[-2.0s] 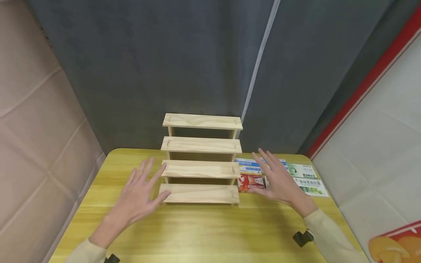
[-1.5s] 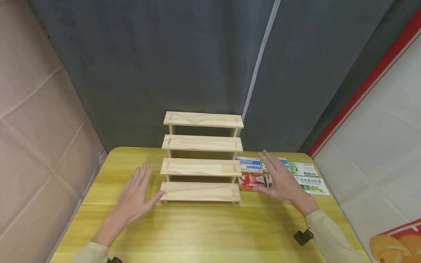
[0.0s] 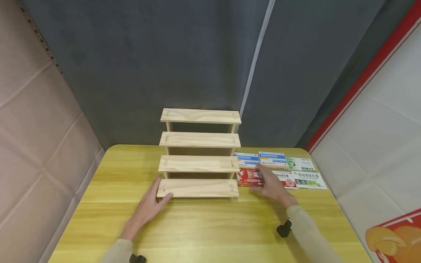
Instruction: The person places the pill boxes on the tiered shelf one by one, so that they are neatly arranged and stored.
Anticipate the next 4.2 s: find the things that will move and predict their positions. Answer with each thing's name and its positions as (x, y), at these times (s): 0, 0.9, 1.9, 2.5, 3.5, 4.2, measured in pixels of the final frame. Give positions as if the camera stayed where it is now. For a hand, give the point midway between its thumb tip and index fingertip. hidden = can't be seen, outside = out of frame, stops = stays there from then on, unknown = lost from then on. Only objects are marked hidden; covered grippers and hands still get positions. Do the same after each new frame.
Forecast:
red pill box: (251, 177) (251, 177) (250, 180) (250, 179) (255, 171) (261, 157)
right hand: (254, 178) (254, 180) (256, 183) (258, 183) (265, 177) (272, 164)

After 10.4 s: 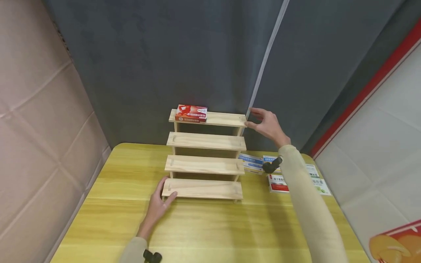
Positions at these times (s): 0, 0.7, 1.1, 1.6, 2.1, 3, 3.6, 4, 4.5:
right hand: (249, 116) (262, 124) (264, 131) (263, 140) (261, 150) (258, 161) (258, 164) (258, 165) (263, 160)

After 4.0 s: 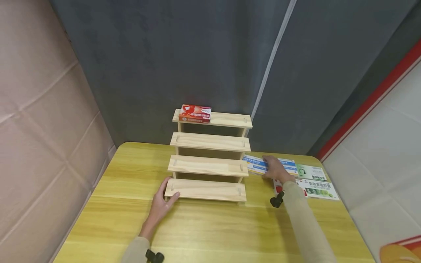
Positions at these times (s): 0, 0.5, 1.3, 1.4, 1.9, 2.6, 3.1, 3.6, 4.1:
blue and white pill box: (256, 164) (260, 158) (268, 146) (268, 145) (273, 136) (271, 128) (268, 121) (262, 120) (254, 117)
right hand: (263, 167) (268, 161) (275, 155) (276, 154) (282, 145) (282, 137) (278, 130) (273, 128) (266, 123)

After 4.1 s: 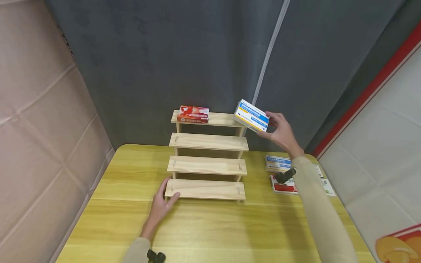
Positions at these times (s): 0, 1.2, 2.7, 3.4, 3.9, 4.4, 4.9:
blue and white pill box: (251, 116) (230, 116) stops
right hand: (263, 122) (242, 119) (247, 118) (266, 122) (277, 129) (286, 137) (290, 144)

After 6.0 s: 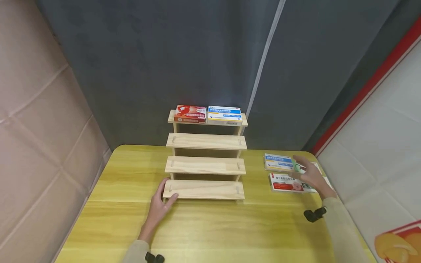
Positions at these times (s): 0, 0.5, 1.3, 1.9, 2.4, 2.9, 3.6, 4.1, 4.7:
white pill box with red stripe: (286, 183) (286, 183) (286, 183) (287, 182) (287, 180) (288, 176) (285, 169) (282, 165) (276, 159)
right hand: (292, 166) (292, 175) (292, 185) (296, 184) (299, 184) (300, 183) (297, 178) (295, 174) (287, 169)

